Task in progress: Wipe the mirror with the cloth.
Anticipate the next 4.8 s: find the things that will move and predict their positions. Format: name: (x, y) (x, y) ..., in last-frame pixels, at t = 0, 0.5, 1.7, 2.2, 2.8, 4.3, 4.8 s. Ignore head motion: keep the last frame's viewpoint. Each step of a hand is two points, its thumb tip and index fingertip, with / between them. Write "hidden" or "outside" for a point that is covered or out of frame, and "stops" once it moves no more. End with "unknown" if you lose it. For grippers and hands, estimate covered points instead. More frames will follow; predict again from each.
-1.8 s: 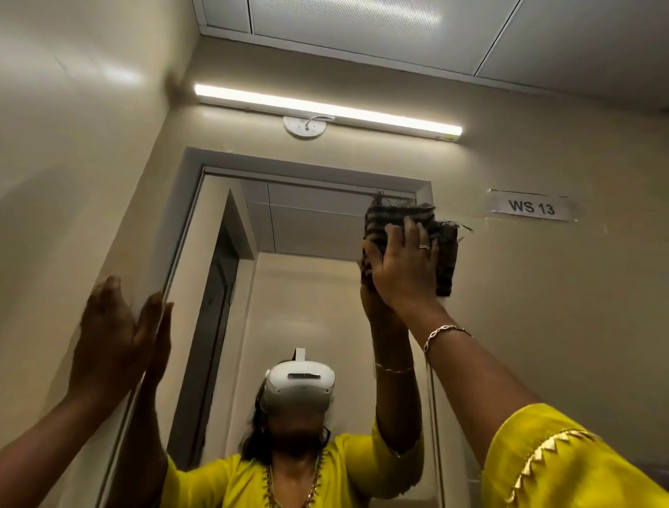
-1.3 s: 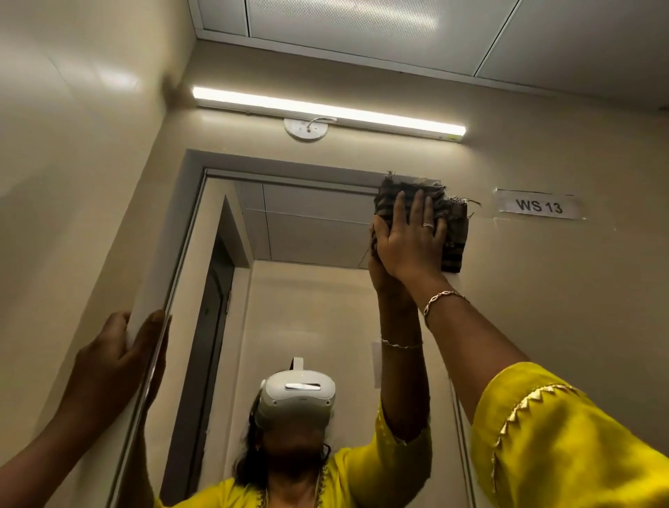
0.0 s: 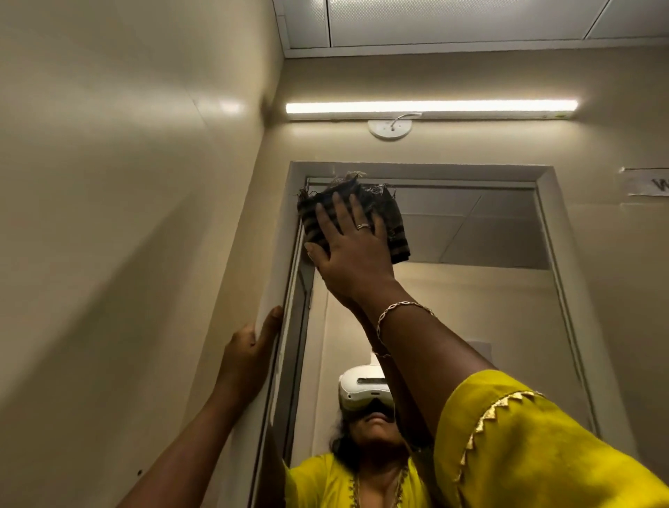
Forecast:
dark striped cloth: (353, 224) (508, 220) (337, 231) (339, 226) (489, 228) (363, 277) (488, 271)
left hand: (287, 312)/(273, 347) (293, 315)/(276, 355) (275, 309)/(278, 349) (275, 308)/(278, 347) (277, 306)/(280, 356) (262, 377)/(267, 427) unknown
right hand: (310, 238)/(318, 198) (460, 226)/(476, 187) (291, 238)/(311, 200) (298, 239)/(309, 200) (443, 233)/(459, 194) (320, 293)/(330, 253) (444, 281)/(449, 235)

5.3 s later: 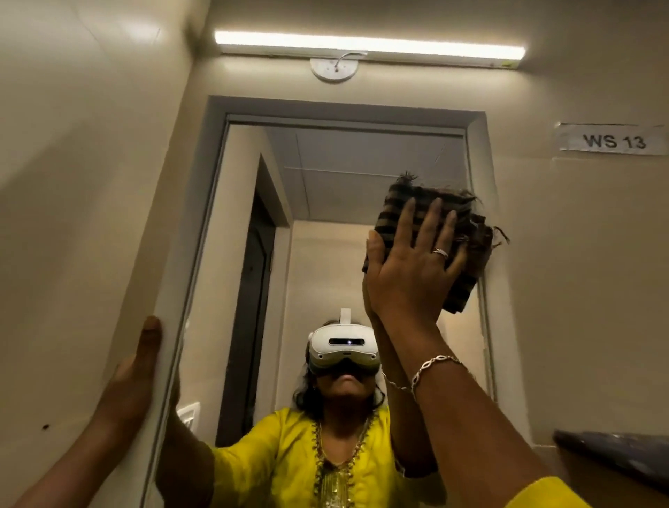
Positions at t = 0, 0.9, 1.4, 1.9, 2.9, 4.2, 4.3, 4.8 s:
dark striped cloth: (429, 245) (259, 255) (406, 259) (459, 284) (238, 280) (421, 336) (387, 336) (247, 319)
left hand: (155, 328)/(184, 351) (149, 322)/(176, 374) (154, 317)/(182, 371) (150, 320)/(176, 381) (151, 328)/(178, 373) (151, 326)/(178, 374) (150, 327)/(179, 373) (139, 322)/(179, 356)
right hand: (376, 232)/(411, 201) (208, 273)/(227, 228) (360, 270)/(377, 226) (404, 274)/(437, 243) (185, 307)/(207, 256) (361, 330)/(400, 291) (329, 332)/(368, 293) (186, 325)/(226, 279)

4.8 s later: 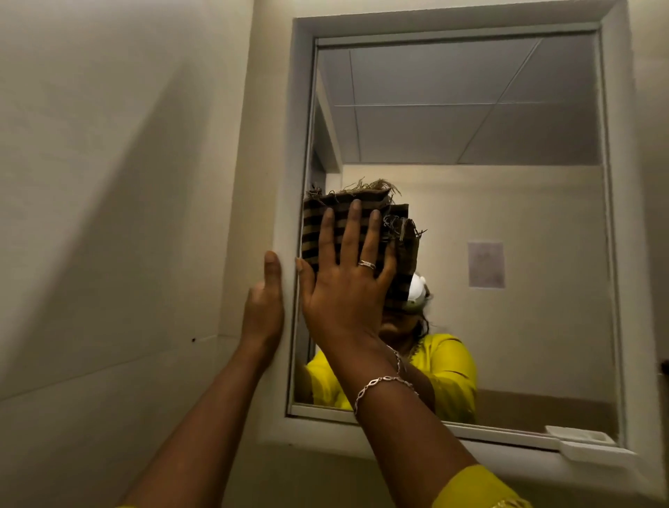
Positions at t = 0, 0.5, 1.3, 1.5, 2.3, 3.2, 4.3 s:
dark striped cloth: (359, 249) (360, 271) (595, 303) (577, 321) (340, 310) (590, 341) (341, 361)
left hand: (270, 251)/(301, 283) (264, 244)/(290, 263) (259, 250)/(268, 270) (256, 252)/(263, 270) (255, 247)/(305, 273) (267, 252)/(271, 259) (250, 255)/(258, 257)
right hand: (306, 255)/(335, 213) (319, 303)/(327, 250) (528, 311)/(556, 260) (504, 318)/(545, 276) (300, 347)/(298, 292) (519, 349)/(549, 296) (331, 421)/(302, 377)

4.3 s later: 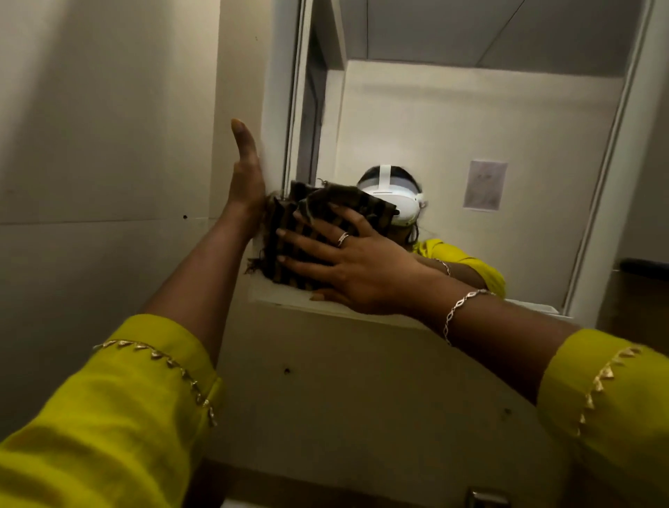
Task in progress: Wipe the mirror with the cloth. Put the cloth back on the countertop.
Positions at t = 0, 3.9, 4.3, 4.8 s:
dark striped cloth: (326, 237) (490, 341) (533, 388) outside
left hand: (236, 122)/(246, 134) (439, 125)/(428, 130) (574, 327)/(542, 293) outside
right hand: (314, 285)/(289, 250) (513, 272)/(488, 285) (553, 292)/(534, 316) outside

